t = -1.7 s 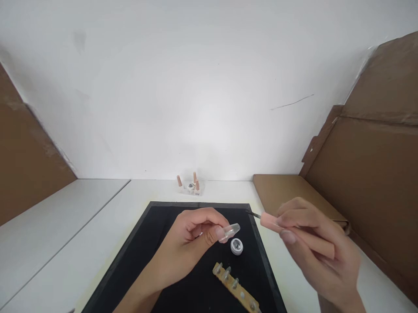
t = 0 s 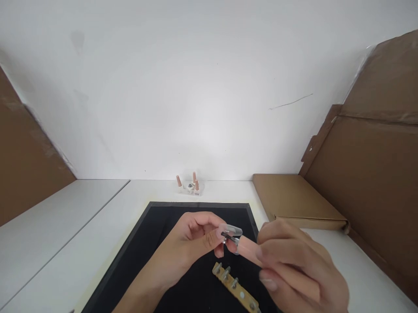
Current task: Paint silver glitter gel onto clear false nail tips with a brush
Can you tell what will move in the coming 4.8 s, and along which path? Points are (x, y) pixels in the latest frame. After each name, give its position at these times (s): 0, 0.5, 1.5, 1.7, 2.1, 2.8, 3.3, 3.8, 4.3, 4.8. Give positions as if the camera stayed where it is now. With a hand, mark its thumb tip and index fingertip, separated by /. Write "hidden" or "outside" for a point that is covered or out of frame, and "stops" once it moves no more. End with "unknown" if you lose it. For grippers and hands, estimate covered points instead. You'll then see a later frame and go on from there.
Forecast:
pink-handled nail brush: (271, 265) (275, 258) (289, 264) (277, 259) (272, 263) (284, 247) (278, 253) (275, 267) (277, 263) (275, 266)
left hand: (232, 229)/(236, 242) (230, 228)/(232, 241) (225, 225)/(228, 238) (225, 226)/(228, 240) (228, 226)/(231, 238) (229, 232)/(232, 241) (230, 230)/(234, 238) (231, 229)/(235, 239) (226, 228)/(234, 239) (227, 227)/(234, 239)
right hand: (262, 254)/(262, 267) (267, 249)/(264, 262) (274, 245)/(274, 264) (268, 247)/(266, 262) (265, 251)/(261, 263) (271, 236)/(271, 248) (270, 243)/(266, 255) (267, 256)/(262, 267) (267, 253)/(264, 264) (267, 255)/(264, 268)

